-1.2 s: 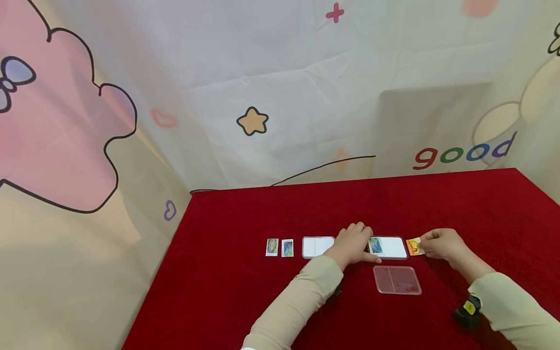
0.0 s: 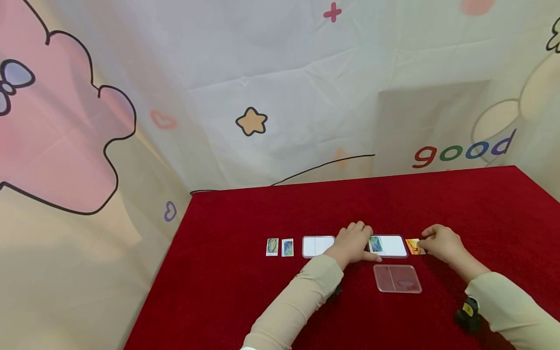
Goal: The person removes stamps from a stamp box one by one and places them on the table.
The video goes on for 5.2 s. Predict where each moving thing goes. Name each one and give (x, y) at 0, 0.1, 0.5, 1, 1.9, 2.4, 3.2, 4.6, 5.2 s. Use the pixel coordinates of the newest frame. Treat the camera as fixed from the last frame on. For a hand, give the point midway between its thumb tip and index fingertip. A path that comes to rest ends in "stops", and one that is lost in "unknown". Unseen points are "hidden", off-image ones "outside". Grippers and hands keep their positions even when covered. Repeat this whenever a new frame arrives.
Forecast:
right hand: (415, 236) (415, 235) (414, 235) (410, 232) (393, 232) (386, 233) (376, 237) stops

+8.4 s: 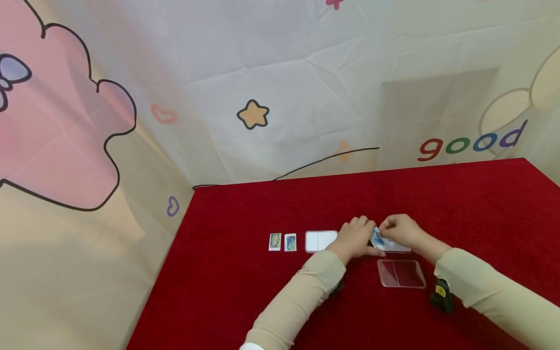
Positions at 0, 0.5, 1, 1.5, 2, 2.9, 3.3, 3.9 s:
blue-green postage stamp: (378, 238) (379, 238) (380, 237) (381, 237) (384, 237) (392, 234) (397, 233) (412, 232)
right hand: (376, 230) (379, 229) (381, 229) (383, 230) (384, 230) (391, 226) (396, 225) (409, 224)

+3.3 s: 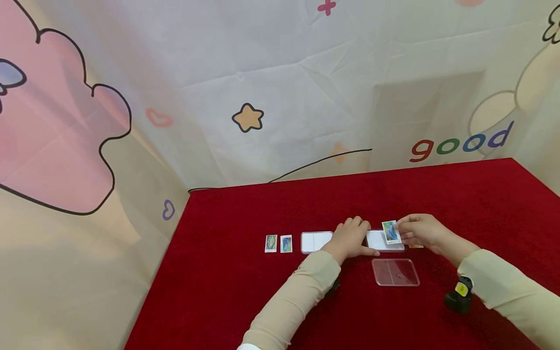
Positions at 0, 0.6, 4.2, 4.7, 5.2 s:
blue-green postage stamp: (391, 232) (405, 231) hidden hidden (433, 239)
right hand: (390, 225) (402, 224) unknown

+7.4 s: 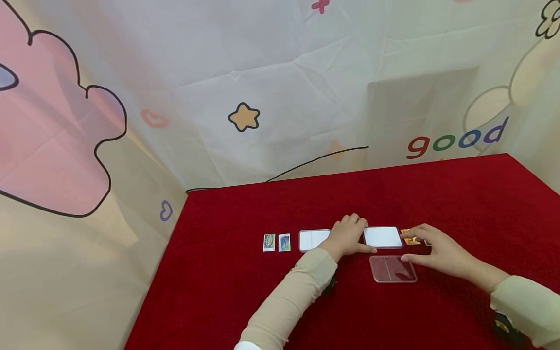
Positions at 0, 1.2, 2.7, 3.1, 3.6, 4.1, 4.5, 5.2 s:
clear plastic box lid: (393, 269) (393, 269) (393, 269) (393, 263) (393, 257) (390, 249) (387, 242) (385, 238)
right hand: (396, 242) (392, 265) (391, 264) (392, 261) (392, 253) (390, 245) (388, 240) (384, 235)

